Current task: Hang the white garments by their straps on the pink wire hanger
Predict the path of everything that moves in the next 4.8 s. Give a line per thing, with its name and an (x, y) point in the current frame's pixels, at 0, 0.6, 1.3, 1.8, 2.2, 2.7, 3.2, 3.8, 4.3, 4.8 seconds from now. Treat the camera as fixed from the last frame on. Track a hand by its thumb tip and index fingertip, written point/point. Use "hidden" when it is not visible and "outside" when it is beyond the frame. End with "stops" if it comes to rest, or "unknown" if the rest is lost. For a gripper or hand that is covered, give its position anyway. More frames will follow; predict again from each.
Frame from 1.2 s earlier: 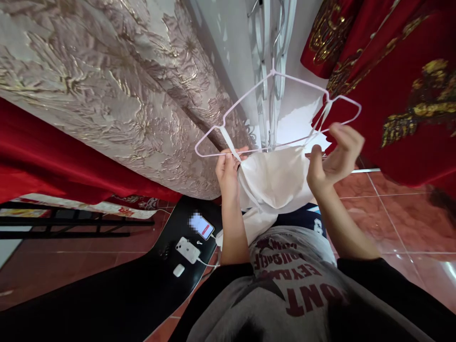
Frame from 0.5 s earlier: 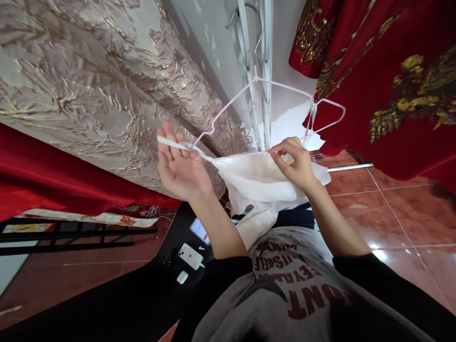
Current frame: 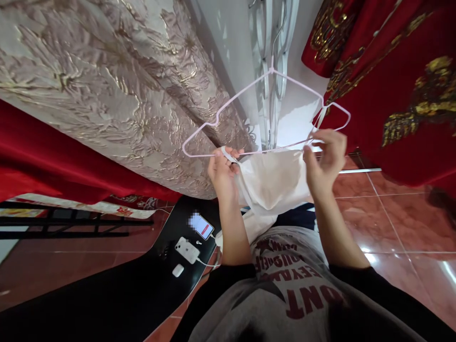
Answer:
pink wire hanger: (269, 112) (269, 113) (277, 113) (280, 113) (280, 112) (278, 110) (277, 111) (277, 110) (275, 110) (270, 110)
white strappy garment: (273, 185) (272, 186) (274, 192) (262, 190) (271, 189) (273, 189) (283, 184) (272, 181) stops
left hand: (219, 145)/(230, 153) (217, 145)/(227, 153) (233, 147)/(239, 155) (201, 159)/(196, 153) (231, 136)/(230, 138) (216, 149)/(223, 158) (203, 141)/(214, 156) (233, 150)/(231, 152) (188, 142)/(193, 134) (222, 148)/(230, 154)
right hand: (306, 146)/(308, 134) (324, 110)/(331, 94) (281, 160)/(277, 153) (287, 159)/(283, 153) (285, 157)/(282, 153) (307, 149)/(306, 129) (341, 107)/(338, 115) (280, 155)/(276, 141) (278, 161)/(272, 148) (282, 160)/(277, 143)

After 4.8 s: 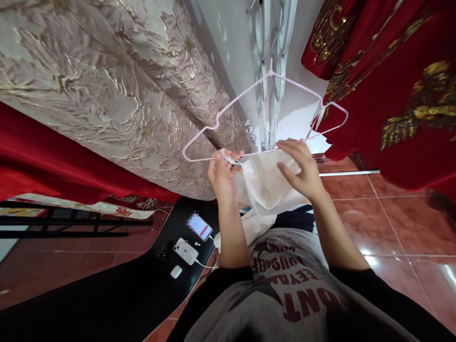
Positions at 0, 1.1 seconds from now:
white strappy garment: (269, 187) (286, 188)
right hand: (280, 162)/(276, 145) (331, 137)/(334, 127)

